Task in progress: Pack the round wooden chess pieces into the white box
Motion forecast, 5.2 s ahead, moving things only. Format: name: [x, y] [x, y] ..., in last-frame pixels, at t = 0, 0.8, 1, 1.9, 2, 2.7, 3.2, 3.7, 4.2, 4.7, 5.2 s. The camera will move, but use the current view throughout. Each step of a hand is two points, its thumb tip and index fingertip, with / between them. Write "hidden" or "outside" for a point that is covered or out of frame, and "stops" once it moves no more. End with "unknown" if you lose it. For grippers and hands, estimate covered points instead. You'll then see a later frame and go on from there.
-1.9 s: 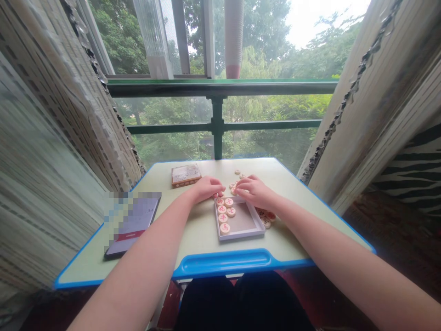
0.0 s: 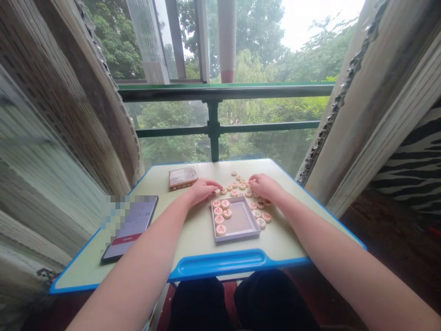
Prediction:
right hand: [251, 180]/[249, 182] [248, 183]/[248, 183] [250, 184]/[251, 183] [249, 181]/[248, 178] [249, 178]/[248, 175] [243, 187]/[240, 185] [243, 187]/[241, 188] [243, 189]/[241, 190] [241, 189]/[242, 189] [242, 188]/[238, 189] [240, 189]/[237, 188]

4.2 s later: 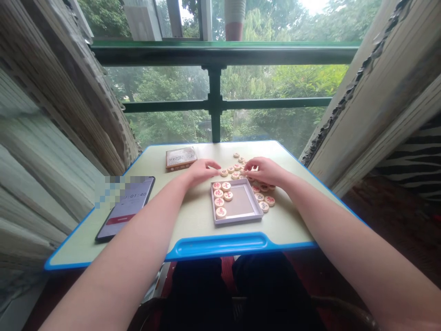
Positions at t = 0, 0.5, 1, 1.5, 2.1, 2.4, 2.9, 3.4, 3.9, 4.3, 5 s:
round wooden chess piece: hidden [243, 171] [242, 169] [242, 168] [235, 190] [235, 191] [227, 193] stops
right hand: [244, 172]/[244, 172] [244, 171]/[240, 172] [242, 172]/[239, 171] [238, 170]/[240, 169] [237, 195]/[235, 191] [239, 195]/[237, 192] [230, 199]/[228, 192] [232, 201]/[222, 185] [231, 190]/[225, 178] [244, 168]/[235, 170] [235, 176]/[234, 177]

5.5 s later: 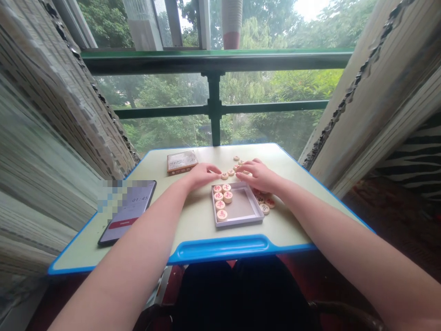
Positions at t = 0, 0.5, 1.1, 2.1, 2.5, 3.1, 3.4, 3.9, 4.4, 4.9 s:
round wooden chess piece: [237, 176] [238, 183] [239, 194] [240, 205] [241, 206] [238, 209] [238, 209] [235, 208] [233, 207] [231, 208]
right hand: [237, 175]/[235, 175] [240, 186]/[235, 187] [244, 197]/[237, 193] [246, 212]/[240, 203] [249, 207]/[237, 201] [245, 213]/[241, 205] [245, 212]/[243, 207] [242, 210]/[242, 204] [239, 210]/[244, 204] [236, 211]/[245, 203]

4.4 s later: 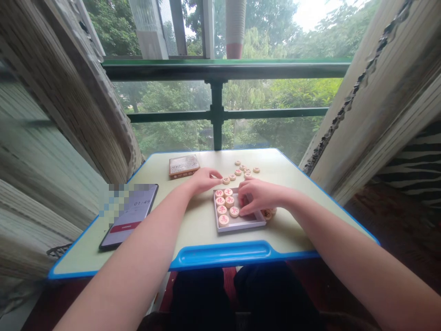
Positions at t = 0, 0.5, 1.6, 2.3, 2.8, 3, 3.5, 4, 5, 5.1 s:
white square box: [238, 211] [238, 211] [238, 211] [238, 211] [238, 211] [238, 211] [238, 211] [238, 211] [240, 199] [239, 199]
round wooden chess piece: [247, 175] [247, 175] hidden [245, 179] [244, 174] [241, 188] [242, 197] [243, 201] [241, 188] [240, 188]
right hand: [241, 215]/[245, 209] [238, 216]/[246, 207] [243, 177]/[235, 176] [243, 178]/[240, 176] [242, 175]/[240, 174] [238, 192]/[237, 187] [246, 201]/[237, 195] [244, 206]/[242, 201] [238, 189]/[240, 187] [238, 189]/[240, 186]

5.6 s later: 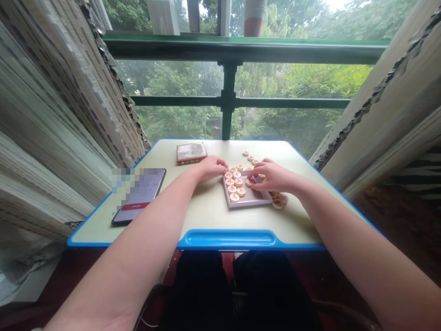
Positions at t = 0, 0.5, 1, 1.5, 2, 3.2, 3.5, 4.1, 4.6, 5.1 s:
round wooden chess piece: [249, 182] [245, 182] [241, 188] stops
round wooden chess piece: hidden hidden hidden hidden hidden [266, 182] [266, 182] [267, 183] [265, 174] [257, 183]
right hand: [251, 186]/[250, 183] [245, 187]/[242, 181] [243, 194]/[241, 188] [245, 190]/[244, 185] [261, 166]/[261, 169] [269, 184]/[265, 184] [269, 184]/[266, 182] [270, 186]/[266, 183] [264, 175]/[267, 175] [254, 185]/[257, 183]

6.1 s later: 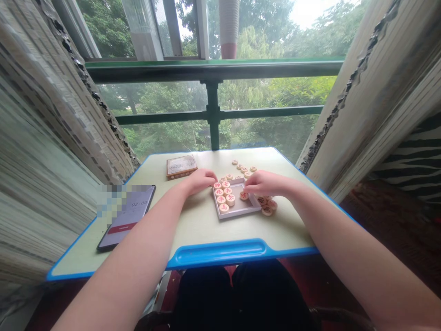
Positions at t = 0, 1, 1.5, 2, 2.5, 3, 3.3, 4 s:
round wooden chess piece: [244, 196] [242, 204] [239, 205] [239, 206] [236, 208] stops
right hand: [246, 191]/[250, 196] [243, 204]/[245, 201] [244, 204]/[243, 202] [245, 205]/[241, 203] [243, 207]/[244, 205] [241, 209]/[243, 204] [242, 210]/[242, 204] [247, 199]/[241, 201]

